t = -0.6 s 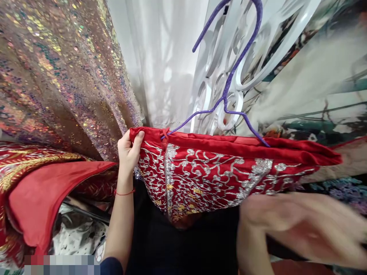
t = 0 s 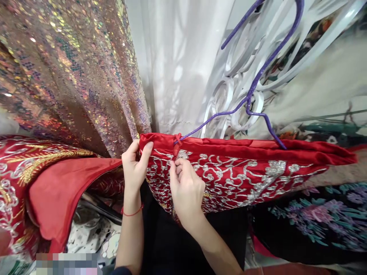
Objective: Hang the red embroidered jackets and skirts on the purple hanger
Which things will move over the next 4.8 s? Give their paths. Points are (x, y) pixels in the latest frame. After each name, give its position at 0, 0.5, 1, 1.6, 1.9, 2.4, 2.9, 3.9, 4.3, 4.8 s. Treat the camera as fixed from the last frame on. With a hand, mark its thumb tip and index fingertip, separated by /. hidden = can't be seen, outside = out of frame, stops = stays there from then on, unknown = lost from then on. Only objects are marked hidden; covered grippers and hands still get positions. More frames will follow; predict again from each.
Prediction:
left hand: (150, 143)/(152, 146) (162, 171)/(159, 177) (164, 169)/(161, 179) (164, 166)/(163, 172) (166, 169)/(167, 174) (169, 162)/(170, 170) (146, 175)/(163, 178) (166, 190)/(164, 201) (154, 183)/(159, 184) (164, 184)/(165, 180)
right hand: (175, 162)/(174, 165) (166, 167)/(167, 179) (165, 169)/(163, 180) (162, 166)/(163, 179) (165, 154)/(162, 167) (170, 125)/(170, 134) (171, 192)/(158, 186) (186, 183)/(179, 179) (160, 182)/(164, 165) (171, 182)/(164, 182)

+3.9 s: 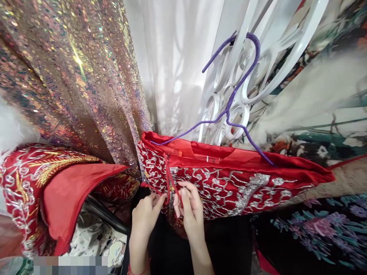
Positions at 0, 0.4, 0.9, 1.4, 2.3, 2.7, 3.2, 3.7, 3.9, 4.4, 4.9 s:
red skirt with silver embroidery: (218, 185) (218, 183) (216, 185) (215, 185) (214, 185) (213, 186) (213, 185) (210, 187) (209, 188) (213, 186) (215, 184)
left hand: (165, 196)/(163, 207) (152, 188)/(158, 190) (162, 190)/(162, 186) (160, 191)/(168, 190) (157, 189)/(157, 184) (152, 190)/(156, 185) (170, 173)/(168, 168) (161, 172)/(164, 165) (158, 174)/(158, 168) (171, 186)/(167, 184) (130, 190)/(143, 205)
right hand: (182, 190)/(177, 185) (157, 187)/(163, 171) (168, 187)/(162, 187) (168, 192)/(156, 191) (165, 171)/(164, 170) (164, 169)/(164, 169) (168, 174)/(162, 177) (170, 174)/(167, 181) (168, 176)/(166, 181) (169, 177)/(166, 175) (170, 176)/(174, 184)

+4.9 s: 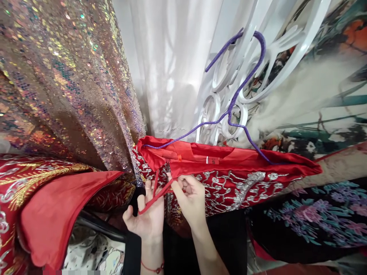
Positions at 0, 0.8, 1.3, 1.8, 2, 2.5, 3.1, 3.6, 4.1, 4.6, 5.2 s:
red skirt with silver embroidery: (217, 185) (224, 184) (218, 185) (202, 195) (202, 190) (227, 188) (207, 196) (212, 197) (209, 198) (211, 195) (207, 192)
left hand: (128, 200)/(143, 214) (141, 185)/(144, 195) (163, 191)/(144, 179) (159, 180)/(151, 197) (147, 167)/(146, 179) (166, 152)/(171, 157) (154, 163)/(162, 164) (173, 177)/(171, 175) (176, 175)/(169, 176) (153, 154)/(152, 153) (146, 149)/(146, 147)
right hand: (170, 181)/(175, 189) (195, 164)/(192, 158) (175, 183)/(171, 181) (203, 174)/(199, 181) (206, 168)/(200, 172) (181, 151)/(176, 152) (185, 153)/(181, 157) (180, 170)/(173, 171) (172, 168)/(164, 168) (190, 154)/(185, 155) (206, 150)/(200, 147)

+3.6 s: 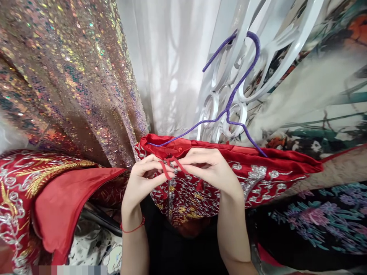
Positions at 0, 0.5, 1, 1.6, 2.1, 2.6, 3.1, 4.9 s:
red skirt with silver embroidery: (209, 192) (207, 194) (209, 192) (206, 189) (210, 185) (212, 197) (203, 203) (200, 201)
left hand: (173, 173)/(170, 171) (175, 171)/(169, 172) (154, 151)/(154, 150) (147, 146)/(148, 145) (152, 145)/(158, 137) (140, 137)/(143, 137) (138, 139)/(141, 139) unknown
right hand: (178, 166)/(171, 167) (171, 165)/(165, 164) (190, 151)/(185, 152) (206, 148)/(200, 145) (252, 167)/(252, 161) (299, 161)/(291, 160) (284, 163)/(279, 160) (261, 156)/(263, 159)

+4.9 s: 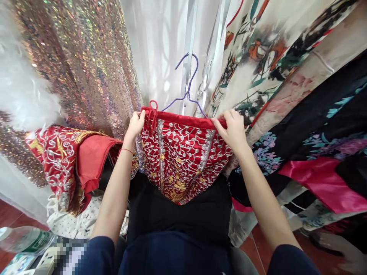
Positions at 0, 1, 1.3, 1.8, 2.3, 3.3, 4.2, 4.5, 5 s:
red skirt with silver embroidery: (182, 154) (184, 161) (183, 159) (183, 160) (184, 161) (182, 166) stops
right hand: (213, 118)/(218, 123) (208, 122)/(211, 128) (208, 121)/(210, 127) (208, 123)/(210, 127) (209, 124)/(211, 126) (168, 128)/(168, 129) (176, 129)/(175, 129) (176, 126)/(171, 124) (176, 125)/(173, 128)

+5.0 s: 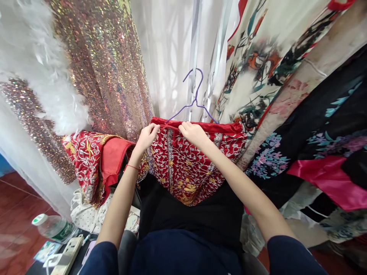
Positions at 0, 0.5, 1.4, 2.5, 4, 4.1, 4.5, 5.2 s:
red skirt with silver embroidery: (192, 162) (191, 161) (196, 165) (204, 162) stops
red jacket with gold embroidery: (99, 160) (99, 160) (99, 160) (89, 152) (150, 162) (151, 166) (163, 170) (166, 166)
left hand: (161, 126)/(159, 133) (161, 121)/(159, 129) (152, 167)/(152, 171) (108, 172)/(110, 177) (148, 135)/(147, 145) (152, 135)/(150, 147) (173, 118)/(169, 117) (188, 110)/(186, 116)
right hand: (184, 128)/(182, 131) (187, 127)/(186, 129) (139, 137)/(140, 130) (94, 130)/(99, 130) (165, 117)/(165, 119) (167, 116)/(166, 117) (177, 111)/(178, 113) (208, 119)/(205, 122)

